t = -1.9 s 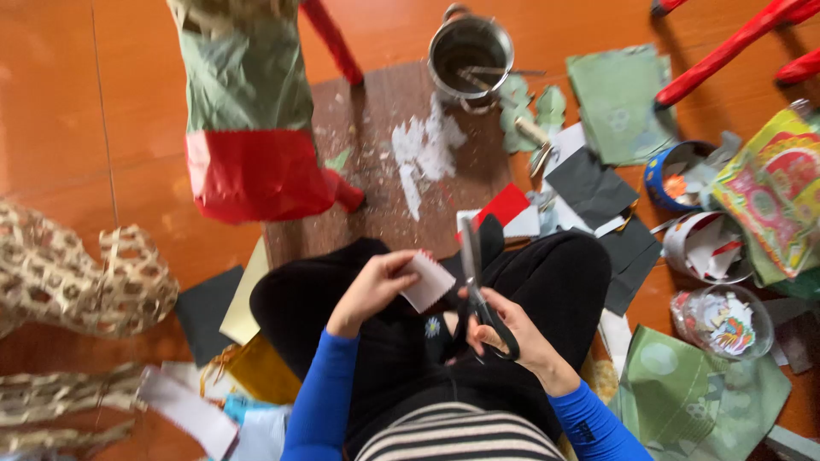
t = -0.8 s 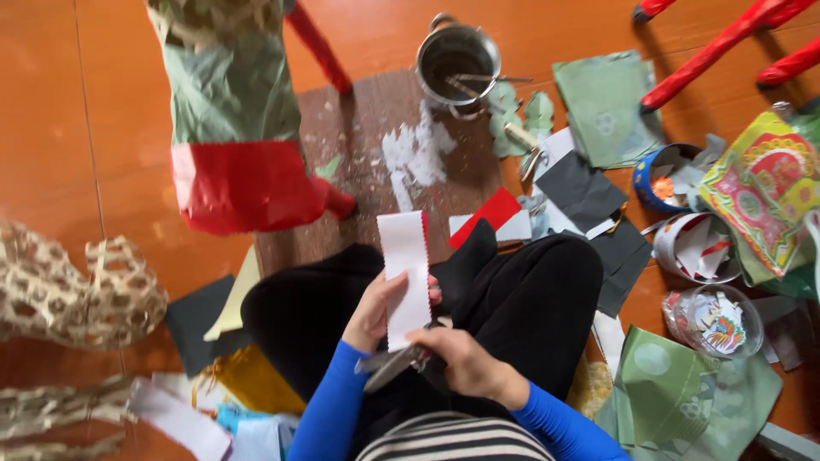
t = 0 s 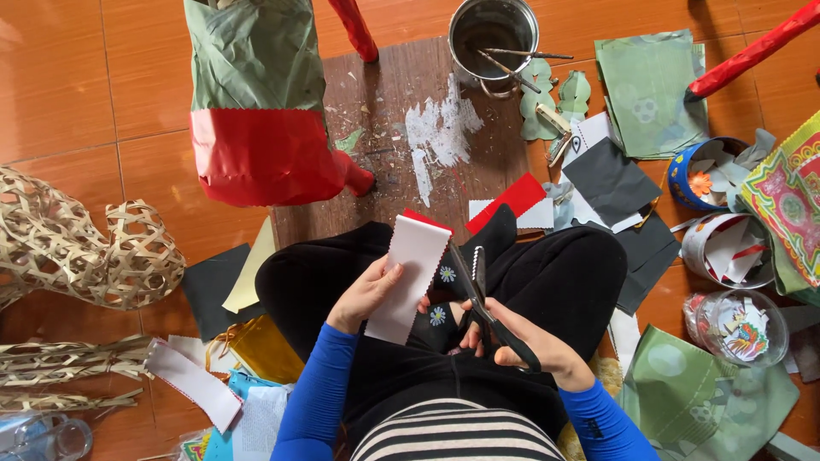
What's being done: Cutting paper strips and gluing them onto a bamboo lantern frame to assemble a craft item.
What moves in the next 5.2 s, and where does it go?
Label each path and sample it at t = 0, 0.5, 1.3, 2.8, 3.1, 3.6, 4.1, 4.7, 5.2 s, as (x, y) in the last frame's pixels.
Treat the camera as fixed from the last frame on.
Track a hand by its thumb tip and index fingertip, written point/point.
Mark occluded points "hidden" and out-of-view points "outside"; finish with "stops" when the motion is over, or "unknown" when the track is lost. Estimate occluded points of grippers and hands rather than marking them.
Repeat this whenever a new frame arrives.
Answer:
black-handled pinking scissors: (479, 307) (478, 315) (612, 317) hidden hidden hidden hidden hidden hidden
stack of red-and-white paper strips: (409, 278) (402, 287) (412, 271) (407, 181) (407, 177) (404, 175) (409, 182) (414, 182) (409, 177)
steel glue pot: (493, 37) (493, 37) (493, 37) (498, 18) (499, 54) (494, 94) stops
short wooden glue stick: (509, 70) (509, 70) (509, 70) (509, 70) (509, 70) (509, 70) (498, 118) (509, 111) (479, 120)
left hand: (407, 264)/(422, 263) (401, 276)/(408, 284) (422, 264)/(432, 267) (401, 205)/(397, 196) (400, 200)/(393, 184) (402, 181)/(389, 149) (398, 208)/(384, 197) (395, 213)/(391, 207) (390, 208)/(384, 202)
right hand: (496, 361)/(463, 307) (509, 350)/(465, 322) (587, 327)/(594, 304) (519, 76)/(514, 84) (530, 102)/(527, 108) (503, 143)/(503, 141) (530, 135)/(528, 129) (524, 133)/(521, 131) (496, 156)/(496, 143)

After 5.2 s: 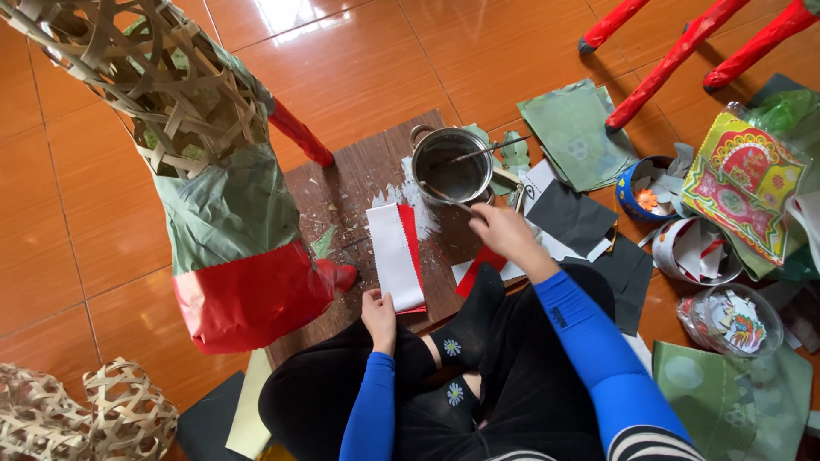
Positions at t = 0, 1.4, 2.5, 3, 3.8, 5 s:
stack of red-and-white paper strips: (397, 257) (393, 258) (400, 264) (405, 254) (413, 249) (405, 250)
short wooden glue stick: (451, 201) (456, 205) hidden (452, 193) (419, 227) (415, 253)
left hand: (388, 292)/(381, 289) (420, 311)/(416, 316) (380, 307)/(381, 311) (402, 294)/(392, 297) (413, 290)/(408, 285) (412, 295)/(411, 290)
right hand: (475, 224)/(471, 211) (479, 245)/(466, 239) (487, 247)/(482, 229) (471, 231)/(471, 211) (448, 258)/(435, 239) (441, 280)/(427, 262)

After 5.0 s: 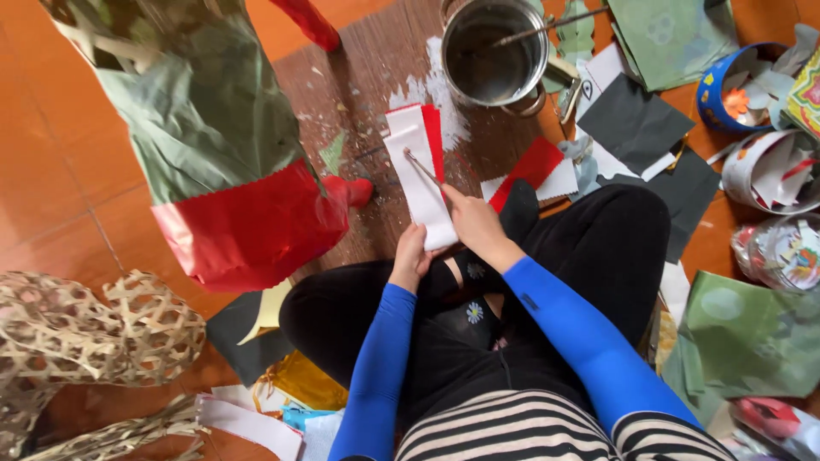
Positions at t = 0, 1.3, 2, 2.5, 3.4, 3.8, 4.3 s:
red paper strip with white back: (420, 187) (418, 183) (420, 195) (417, 197) (382, 256) (198, 169) (232, 154)
short wooden glue stick: (428, 173) (461, 266) (520, 78) stops
left hand: (423, 220)/(422, 213) (418, 215)/(418, 208) (419, 226)/(420, 222) (413, 228)/(414, 226) (320, 298)/(308, 301) (63, 206)/(91, 220) (151, 174)/(176, 196)
right hand: (456, 208)/(441, 187) (502, 297)/(481, 279) (450, 234)/(435, 230) (445, 233)/(439, 233) (428, 237)/(419, 230) (280, 148)/(274, 133) (281, 159)/(281, 160)

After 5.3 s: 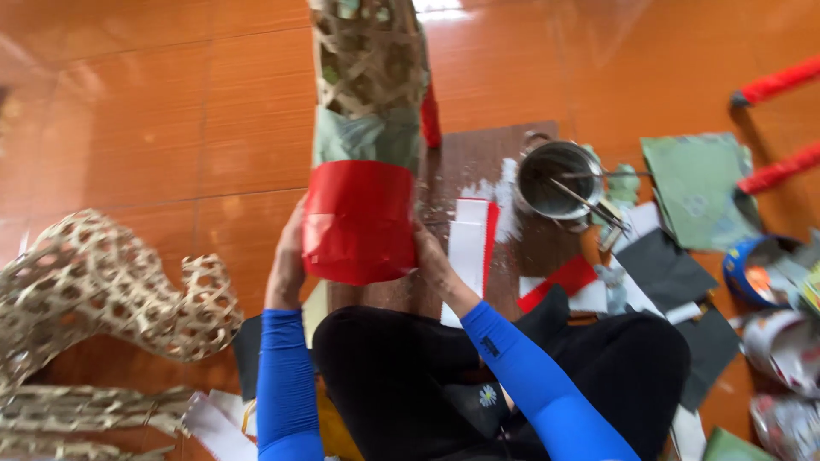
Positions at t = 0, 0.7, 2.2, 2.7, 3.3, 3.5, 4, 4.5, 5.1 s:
red paper strip with white back: hidden (466, 274) (465, 249) (466, 255) (463, 256) (462, 261) (468, 266) (480, 289) (403, 244)
short wooden glue stick: (586, 204) (563, 194) (500, 309) (499, 335) (472, 230) (477, 232) (575, 191) (590, 193) (590, 193)
left hand: (304, 213)/(317, 193) (472, 306)/(450, 294) (461, 283)/(463, 286) (464, 284)/(464, 286) (463, 286)/(460, 286) (460, 288)/(456, 289) (465, 290)/(465, 291) (466, 319)/(446, 286) (329, 257)/(321, 259)
right hand: (412, 218)/(405, 214) (590, 218)/(590, 212) (532, 344)/(519, 329) (531, 375)/(516, 353) (494, 264)/(485, 244) (494, 264)/(487, 247) (589, 232)/(583, 217) (493, 307)/(489, 304) (482, 240)/(473, 232)

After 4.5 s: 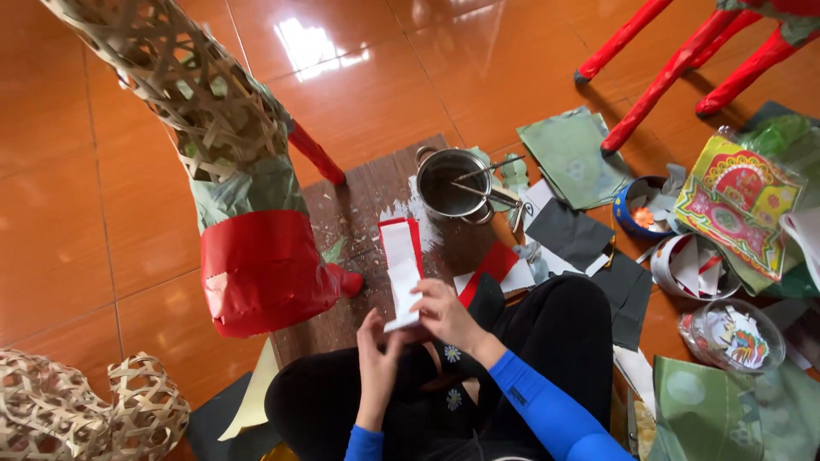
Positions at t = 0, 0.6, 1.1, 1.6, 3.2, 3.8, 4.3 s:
stack of red-and-white paper strips: (402, 262) (402, 262) (402, 262) (402, 262) (402, 262) (410, 245) (412, 244)
red paper strip with white back: (405, 305) (294, 293) (251, 216) (248, 213) hidden hidden hidden
green patterned paper sheet: (698, 406) (698, 406) (698, 406) (698, 406) (698, 406) (698, 406) (689, 378)
left hand: (401, 337)/(375, 313) (209, 334)/(202, 338) (186, 244)/(174, 222) (194, 239)/(197, 222) (298, 357)/(304, 362) (422, 303)/(427, 291) (422, 301)/(426, 290)
right hand: (421, 318)/(415, 317) (377, 264)/(365, 259) (304, 211)/(310, 222) (298, 210)/(293, 181) (422, 277)/(420, 277) (627, 321)/(630, 319) (645, 415)/(642, 414)

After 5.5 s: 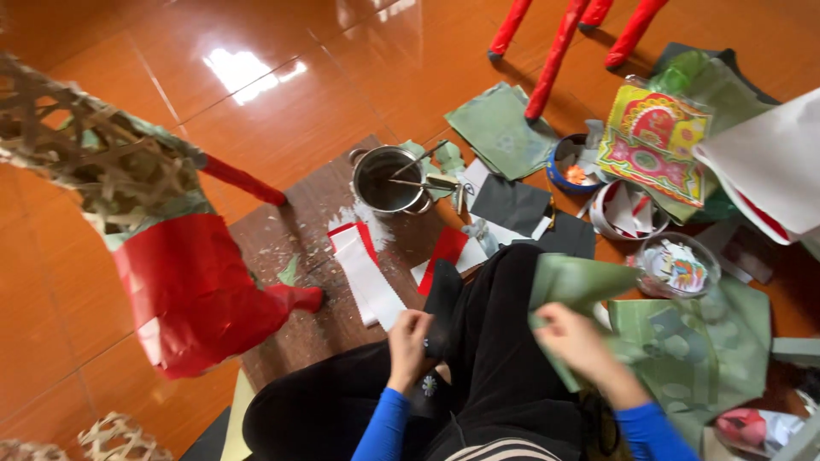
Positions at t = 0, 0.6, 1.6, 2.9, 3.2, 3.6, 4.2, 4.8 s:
green patterned paper sheet: (577, 307) (461, 330) (465, 352) (406, 310) (413, 311) (411, 309) (404, 307) (404, 303)
left hand: (428, 320)/(426, 322) (425, 345)/(433, 323) (400, 371)/(420, 358) (406, 318)/(404, 319) (408, 320)/(406, 315) (404, 320)/(403, 316) (394, 317)/(396, 321) (379, 316)/(387, 310)
right hand: (543, 335)/(540, 320) (493, 317)/(507, 279) (491, 327)/(480, 325) (434, 321)/(432, 311) (434, 314)/(440, 313) (438, 303)/(438, 309) (430, 318)/(429, 308) (431, 310)/(428, 305)

